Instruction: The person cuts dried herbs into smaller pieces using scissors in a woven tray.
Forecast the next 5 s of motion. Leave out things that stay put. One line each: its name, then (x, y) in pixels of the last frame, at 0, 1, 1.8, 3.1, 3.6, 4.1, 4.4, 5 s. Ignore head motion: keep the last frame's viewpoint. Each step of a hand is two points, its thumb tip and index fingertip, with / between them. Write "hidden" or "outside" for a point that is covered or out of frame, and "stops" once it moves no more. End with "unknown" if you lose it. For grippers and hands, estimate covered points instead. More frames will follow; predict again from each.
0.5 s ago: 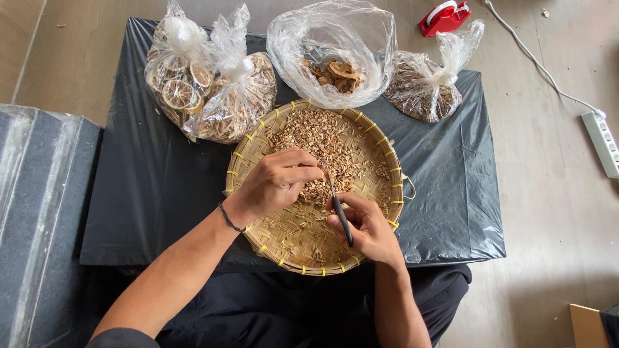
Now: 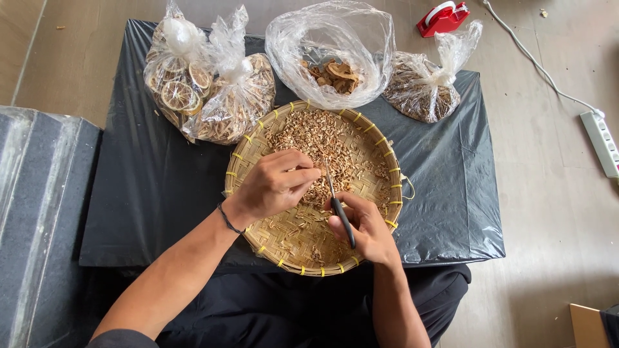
left hand: (313, 172)/(320, 183) (319, 183)/(322, 186) (318, 183)/(320, 186) (320, 183)/(323, 187) (319, 182)/(320, 186) (317, 180)/(320, 184) (317, 179)/(319, 182) (315, 174)/(317, 180)

